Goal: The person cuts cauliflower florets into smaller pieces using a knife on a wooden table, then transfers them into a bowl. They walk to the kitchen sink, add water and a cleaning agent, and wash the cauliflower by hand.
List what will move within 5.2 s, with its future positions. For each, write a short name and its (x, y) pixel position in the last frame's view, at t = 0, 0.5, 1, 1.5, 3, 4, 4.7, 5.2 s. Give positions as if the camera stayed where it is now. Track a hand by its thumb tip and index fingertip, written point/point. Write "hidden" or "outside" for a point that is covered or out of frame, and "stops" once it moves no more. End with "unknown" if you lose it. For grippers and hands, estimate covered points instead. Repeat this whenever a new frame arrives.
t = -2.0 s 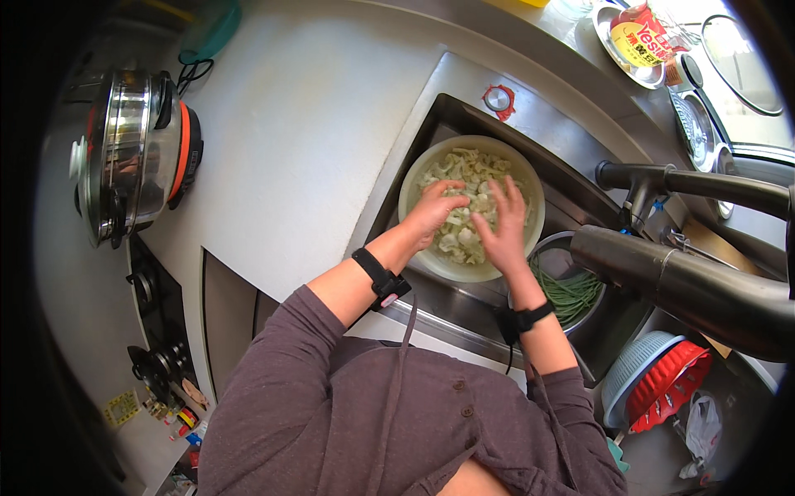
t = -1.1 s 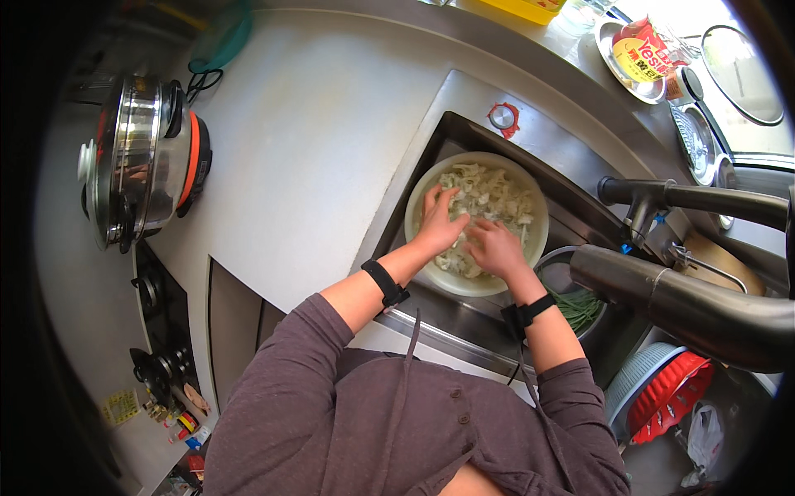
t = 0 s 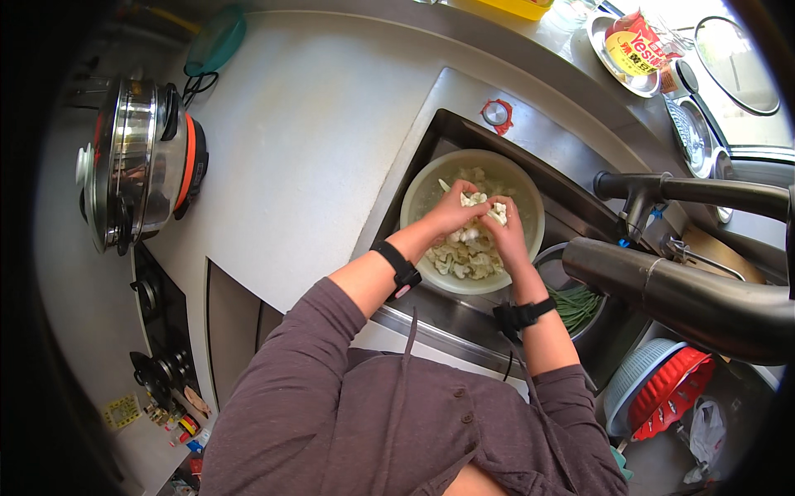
left hand: (484, 204)/(473, 191) (484, 190)/(477, 186) (468, 209)/(443, 200) (459, 201)/(448, 194) (454, 214)/(441, 191) (472, 213)/(446, 197) (479, 189)/(460, 181) (464, 211)/(443, 197)
right hand: (484, 215)/(489, 202) (482, 202)/(487, 191) (499, 222)/(510, 208) (500, 222)/(512, 208) (478, 230)/(473, 216) (497, 215)/(508, 210) (500, 198)/(505, 187) (515, 225)/(519, 215)

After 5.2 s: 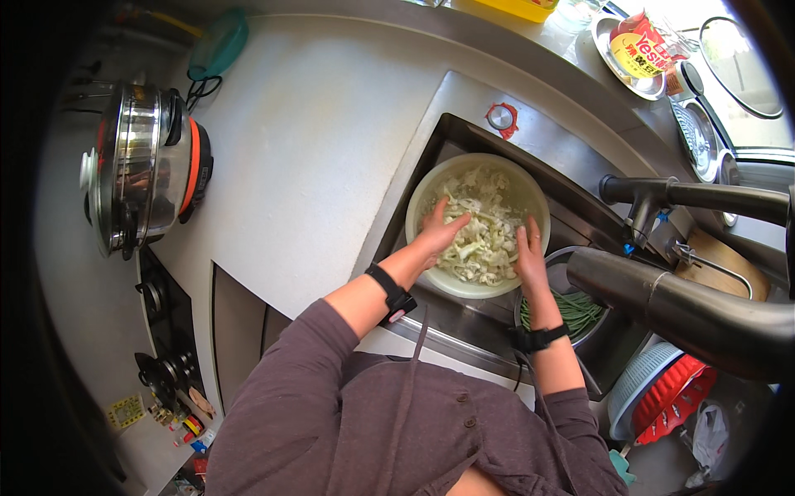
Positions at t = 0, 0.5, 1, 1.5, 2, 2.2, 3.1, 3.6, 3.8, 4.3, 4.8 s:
white cauliflower florets: (479, 233) (479, 230) (479, 230) (477, 215) (477, 217) (478, 216) (474, 231) (478, 226) (478, 230) (477, 216) (478, 214)
left hand: (469, 215)/(448, 200) (461, 209)/(459, 199) (474, 217)/(477, 209) (459, 215)/(454, 204) (456, 215)/(451, 205) (466, 205)/(459, 188) (474, 200)/(451, 192) (461, 205)/(442, 198) (472, 207)/(450, 207) (465, 226)/(450, 200) (460, 227)/(442, 203)
right hand: (520, 229)/(524, 219) (522, 229)/(516, 217) (500, 230)/(494, 221) (457, 244)/(467, 217) (472, 245)/(474, 225) (477, 234)/(482, 218) (501, 213)/(506, 207) (513, 222)/(518, 209) (499, 215)/(501, 207) (454, 255)/(461, 228) (460, 251)/(472, 225)

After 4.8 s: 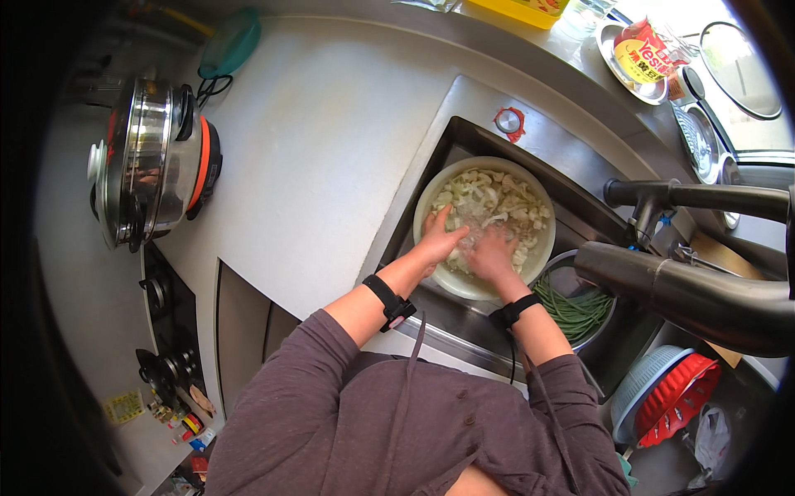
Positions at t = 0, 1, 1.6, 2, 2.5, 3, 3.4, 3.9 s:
white cauliflower florets: (484, 217) (481, 237) (481, 237) (487, 235) (486, 237) (485, 233) (484, 228) (485, 223)
left hand: (466, 229)/(448, 206) (497, 192)/(482, 183) (489, 202)/(469, 198) (480, 202)/(471, 190) (489, 201)/(493, 196) (481, 219)/(476, 217) (474, 211)/(450, 197) (473, 215)/(464, 201)
right hand: (466, 254)/(478, 229) (502, 209)/(505, 198) (503, 213)/(502, 207) (522, 218)/(525, 208) (510, 230)/(504, 218) (509, 223)/(502, 214) (511, 218)/(520, 214) (492, 235)/(511, 205)

